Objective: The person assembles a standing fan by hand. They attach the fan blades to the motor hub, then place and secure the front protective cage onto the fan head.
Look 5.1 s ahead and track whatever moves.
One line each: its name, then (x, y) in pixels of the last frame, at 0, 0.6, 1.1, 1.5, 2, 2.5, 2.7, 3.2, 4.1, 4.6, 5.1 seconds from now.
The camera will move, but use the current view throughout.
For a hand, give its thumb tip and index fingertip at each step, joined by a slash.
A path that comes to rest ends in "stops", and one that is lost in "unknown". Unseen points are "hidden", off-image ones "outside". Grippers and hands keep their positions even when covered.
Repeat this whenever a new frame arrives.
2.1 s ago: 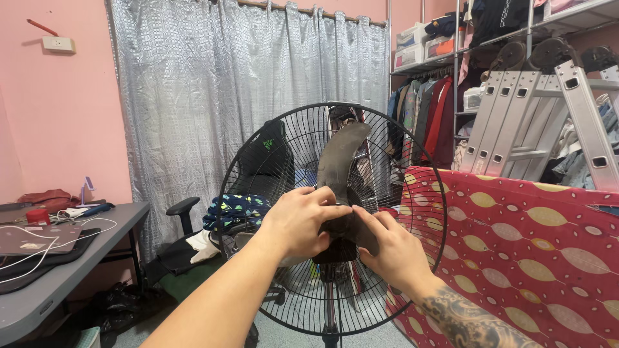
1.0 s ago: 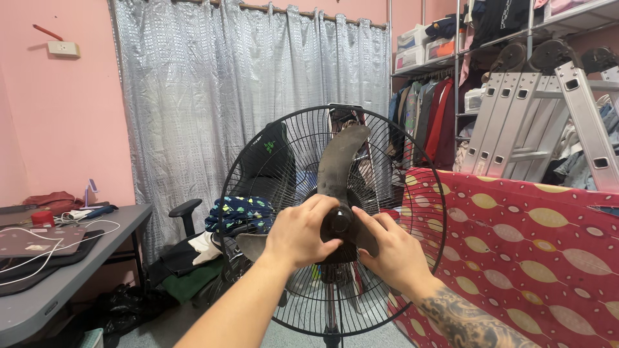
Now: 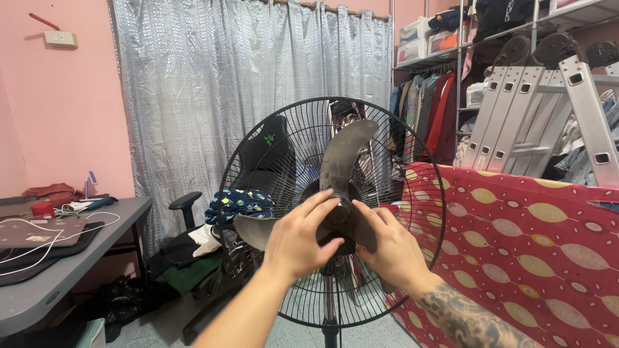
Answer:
dark three-blade fan propeller: (338, 203) (331, 209) (334, 212) (332, 211) (329, 213) stops
left hand: (337, 242)/(334, 202) (301, 265)/(284, 210) (319, 276)/(301, 231) (324, 273)/(303, 228) (316, 275)/(298, 230) stops
right hand: (358, 250)/(354, 197) (324, 239)/(333, 191) (332, 236)/(332, 206) (341, 234)/(327, 209) (330, 236)/(330, 204) (340, 235)/(325, 208) (337, 240)/(325, 209) (335, 236)/(332, 208) (337, 239)/(336, 195) (343, 232)/(325, 210) (346, 228)/(329, 202)

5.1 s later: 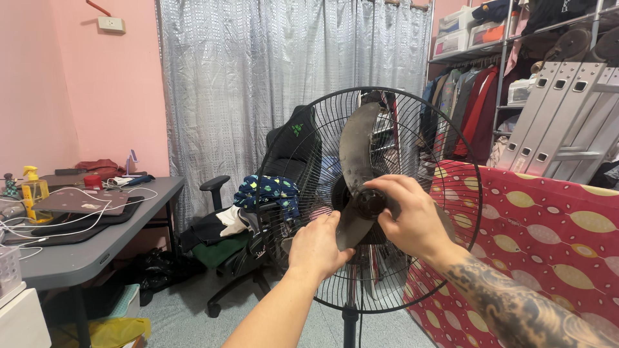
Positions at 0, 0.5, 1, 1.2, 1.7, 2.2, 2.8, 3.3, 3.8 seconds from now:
right hand: (385, 211)/(370, 184) (370, 216)/(373, 180) (387, 218)/(360, 187) (387, 221)/(361, 191) (365, 215)/(376, 188) (383, 219)/(364, 200) (365, 204)/(381, 185) (374, 217)/(366, 191) (382, 216)/(361, 186)

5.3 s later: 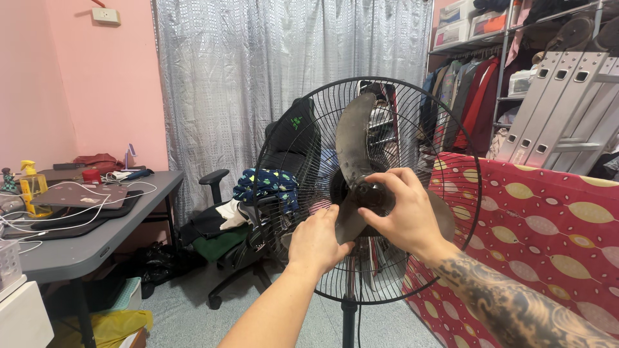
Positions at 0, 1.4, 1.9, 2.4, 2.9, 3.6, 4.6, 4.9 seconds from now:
right hand: (364, 210)/(370, 180) (359, 210)/(370, 181) (376, 212)/(366, 179) (363, 210)/(372, 176) (375, 209)/(366, 177) (361, 209)/(368, 181) (359, 210)/(374, 170) (366, 208)/(371, 181)

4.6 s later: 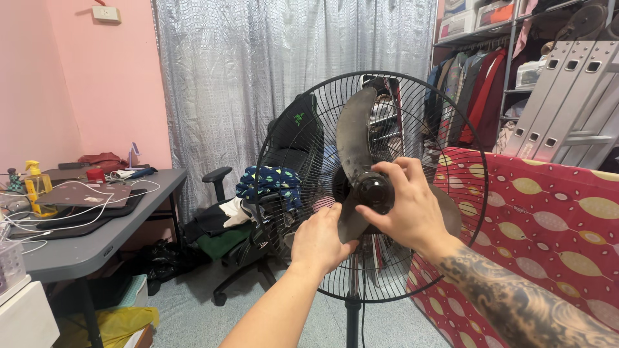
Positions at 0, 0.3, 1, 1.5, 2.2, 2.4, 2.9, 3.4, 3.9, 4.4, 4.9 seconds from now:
right hand: (361, 208)/(377, 168) (368, 206)/(373, 179) (366, 216)/(369, 173) (374, 210)/(365, 183) (364, 211)/(369, 170) (365, 208)/(371, 180) (379, 210)/(365, 187) (364, 209)/(368, 173) (373, 212)/(366, 187) (383, 212)/(356, 192) (365, 209)/(369, 183)

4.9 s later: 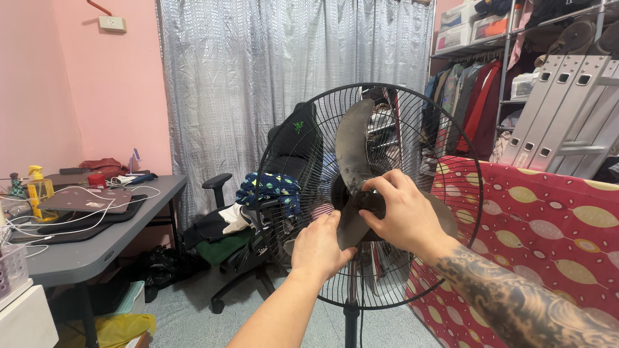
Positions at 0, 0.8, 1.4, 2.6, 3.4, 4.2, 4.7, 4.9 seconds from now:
right hand: (364, 213)/(367, 188) (363, 216)/(365, 187) (381, 217)/(361, 192) (381, 216)/(360, 193) (369, 216)/(364, 192) (366, 216)/(369, 188) (382, 216)/(361, 193) (382, 213)/(357, 195)

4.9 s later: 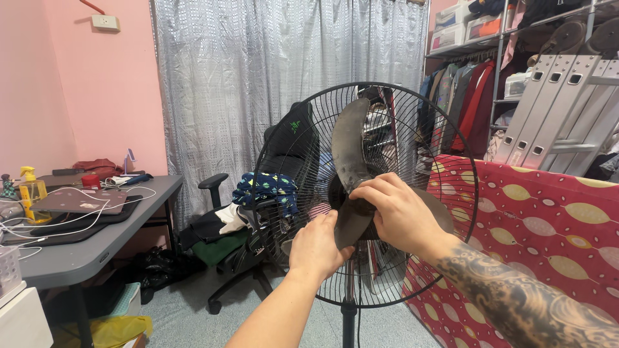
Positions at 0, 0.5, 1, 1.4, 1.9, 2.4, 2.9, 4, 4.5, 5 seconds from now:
right hand: (377, 211)/(352, 193) (360, 211)/(366, 185) (378, 214)/(354, 199) (363, 217)/(359, 188) (375, 215)/(354, 196) (362, 214)/(363, 183) (374, 216)/(357, 201) (367, 214)/(361, 188) (369, 213)/(359, 190) (356, 211)/(362, 186)

